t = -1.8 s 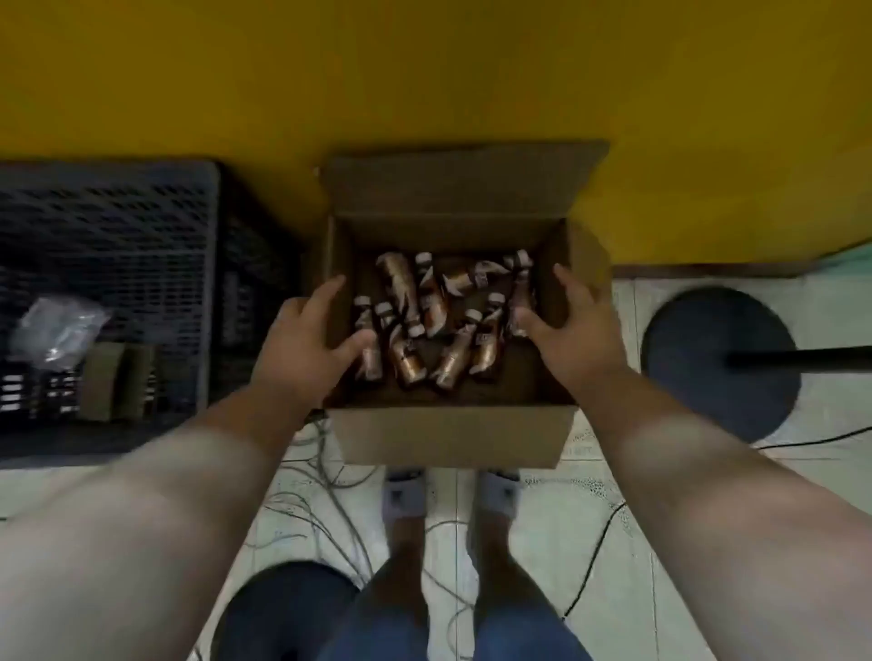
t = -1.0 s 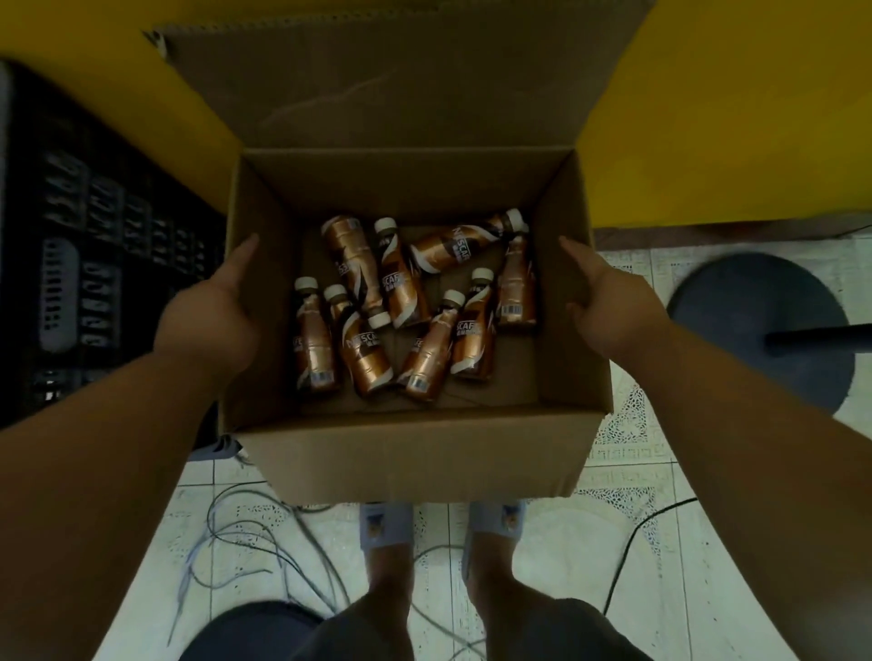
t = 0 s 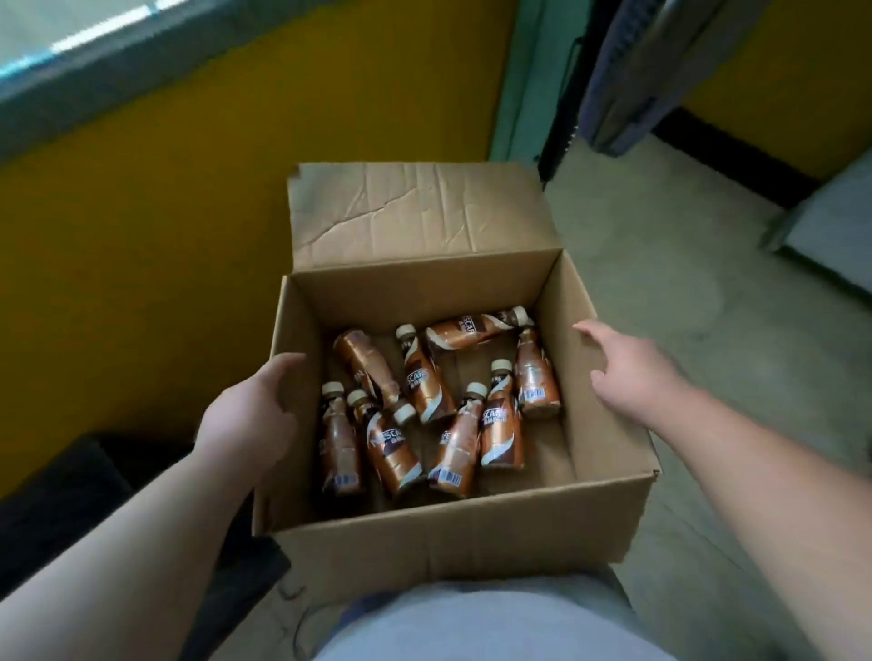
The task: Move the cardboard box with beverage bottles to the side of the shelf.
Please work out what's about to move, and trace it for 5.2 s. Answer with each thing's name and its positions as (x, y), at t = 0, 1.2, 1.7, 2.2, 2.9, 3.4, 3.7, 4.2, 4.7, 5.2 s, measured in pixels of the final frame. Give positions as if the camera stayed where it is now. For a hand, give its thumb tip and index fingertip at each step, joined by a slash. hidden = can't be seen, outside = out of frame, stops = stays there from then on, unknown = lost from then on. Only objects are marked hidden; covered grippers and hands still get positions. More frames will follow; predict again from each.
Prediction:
open cardboard box: (443, 402) outside outside outside outside outside outside outside outside outside
brown Nescafe bottle: (339, 442) outside outside outside outside outside outside outside outside outside
brown Nescafe bottle: (387, 446) outside outside outside outside outside outside outside outside outside
brown Nescafe bottle: (371, 372) outside outside outside outside outside outside outside outside outside
brown Nescafe bottle: (424, 377) outside outside outside outside outside outside outside outside outside
brown Nescafe bottle: (473, 328) outside outside outside outside outside outside outside outside outside
brown Nescafe bottle: (459, 444) outside outside outside outside outside outside outside outside outside
brown Nescafe bottle: (501, 418) outside outside outside outside outside outside outside outside outside
brown Nescafe bottle: (535, 372) outside outside outside outside hidden outside outside outside outside
left hand: (271, 416)/(300, 351) outside outside outside outside unknown
right hand: (596, 370)/(573, 321) outside outside outside unknown

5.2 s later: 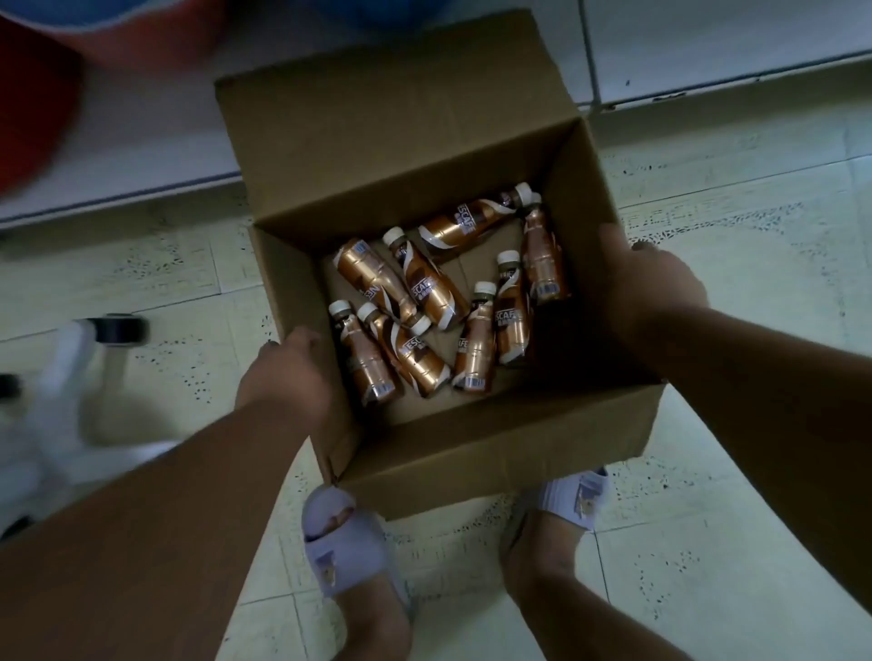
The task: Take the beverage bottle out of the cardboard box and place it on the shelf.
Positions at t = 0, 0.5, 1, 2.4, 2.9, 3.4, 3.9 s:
open cardboard box: (443, 300) (392, 256) stops
brown Nescafe bottle: (362, 356) (332, 315) (332, 315) hidden hidden hidden hidden
brown Nescafe bottle: (406, 350) (415, 360) (398, 334) hidden hidden hidden hidden
brown Nescafe bottle: (377, 281) (369, 275) (348, 257) hidden hidden hidden hidden
brown Nescafe bottle: (476, 341) (392, 310) stops
left hand: (308, 380)/(315, 330) (380, 378)/(406, 333) (376, 312)/(400, 278) unknown
right hand: (614, 281)/(606, 237) (465, 383)/(479, 331) (390, 354)/(409, 319) unknown

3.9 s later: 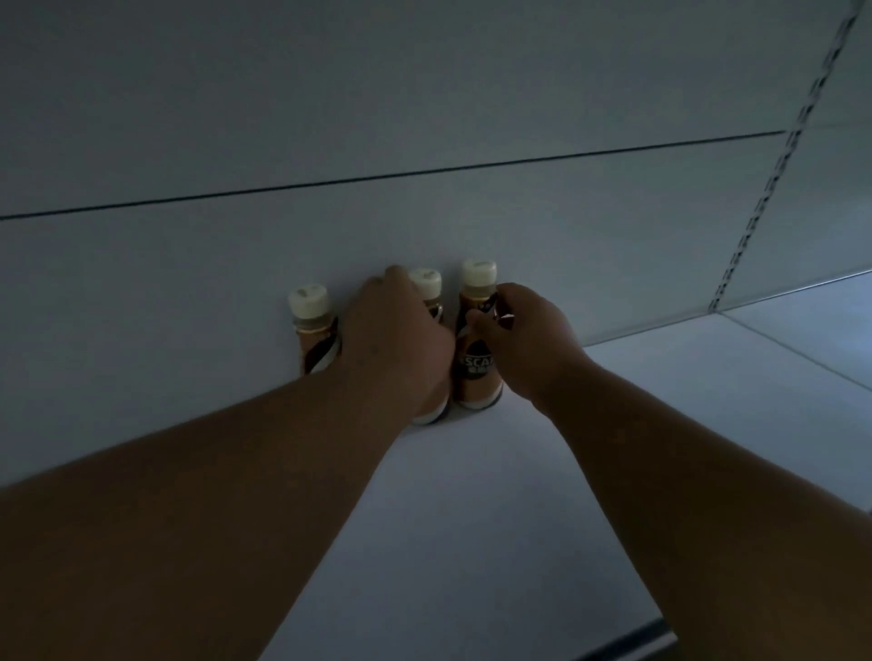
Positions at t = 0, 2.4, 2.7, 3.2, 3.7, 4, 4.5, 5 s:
brown Nescafe bottle: hidden outside outside (668, 607) (529, 405) (489, 373) (481, 360) (460, 305)
brown Nescafe bottle: (477, 343) hidden hidden (478, 368) stops
brown Nescafe bottle: (429, 354) hidden hidden (429, 395) stops
brown Nescafe bottle: hidden outside outside outside (649, 381) (578, 339) (554, 322) (597, 339)
left hand: (439, 318)/(409, 294) outside outside (827, 623)/(755, 560) (582, 327)/(567, 313) (530, 302)/(526, 289) (518, 269)/(522, 245) (856, 608)/(852, 570)
right hand: (472, 311)/(477, 310) outside outside outside (622, 324)/(666, 288) (573, 296)/(589, 266) (545, 290)/(567, 255) (871, 578)/outside

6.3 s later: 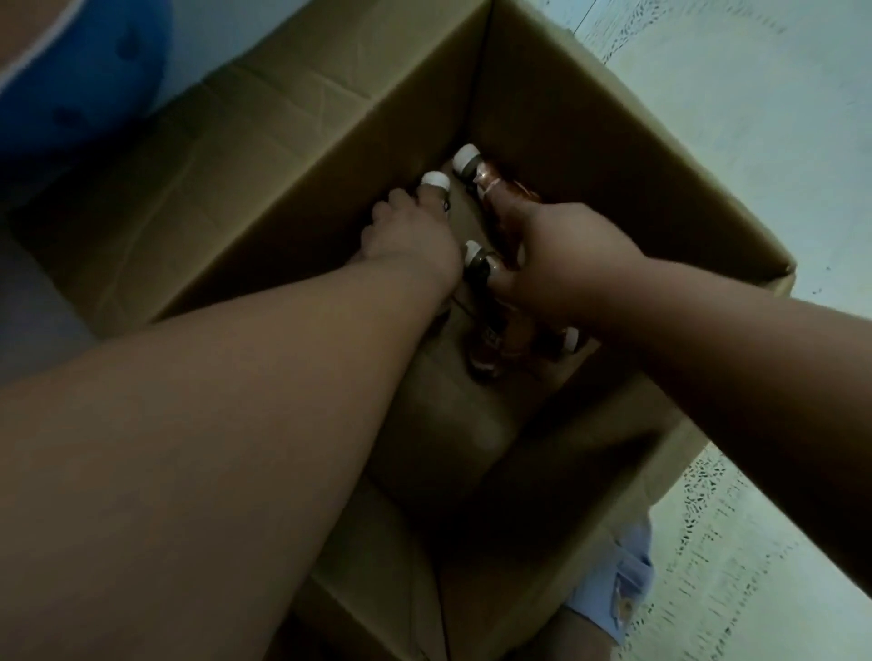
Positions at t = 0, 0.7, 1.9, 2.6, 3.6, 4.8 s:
brown Nescafe bottle: (433, 245) (427, 294) hidden hidden hidden hidden
brown Nescafe bottle: (531, 307) (531, 307) (531, 307) (531, 307) (531, 307) (482, 243)
brown Nescafe bottle: (497, 194) (497, 194) (497, 194) (497, 194) (497, 194) (618, 46)
left hand: (454, 239)/(421, 192) (468, 255)/(459, 150) unknown

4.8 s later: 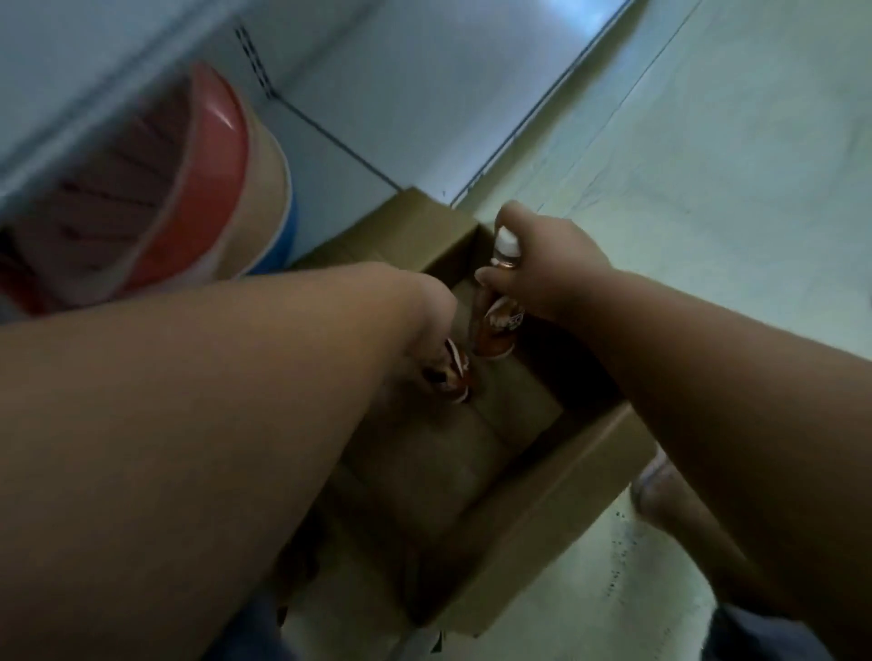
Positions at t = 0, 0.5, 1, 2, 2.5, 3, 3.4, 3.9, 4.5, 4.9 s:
brown Nescafe bottle: (447, 368) hidden outside outside stops
brown Nescafe bottle: (499, 303) hidden outside outside stops

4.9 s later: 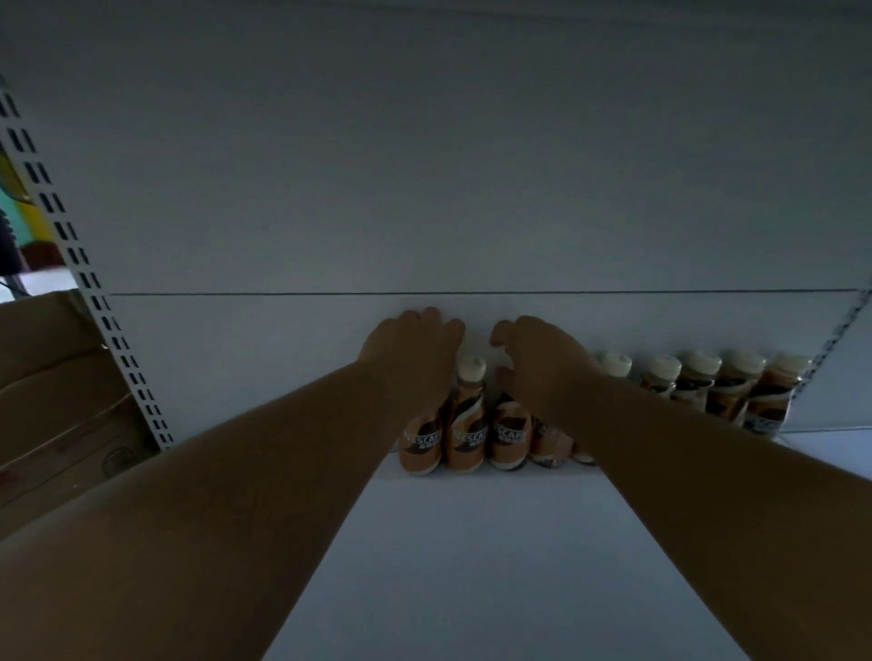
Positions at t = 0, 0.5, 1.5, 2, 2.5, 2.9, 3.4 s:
brown Nescafe bottle: (552, 439) (552, 439) (552, 439) (554, 417) (549, 426) stops
brown Nescafe bottle: (467, 420) (476, 426) (472, 428) (489, 457) stops
brown Nescafe bottle: (609, 375) (609, 375) (609, 375) (612, 417) stops
left hand: (449, 367)/(451, 331) (481, 365)/(479, 359) (474, 364)/(475, 359) (564, 364)/(569, 345) (585, 374)/(560, 357) (571, 364)/(566, 359) (587, 369)/(564, 357)
right hand: (495, 366)/(489, 334) (511, 367)/(519, 356) (519, 368)/(506, 354) (606, 366)/(594, 346) (614, 368)/(594, 355) (611, 362)/(593, 349) (603, 363)/(599, 349)

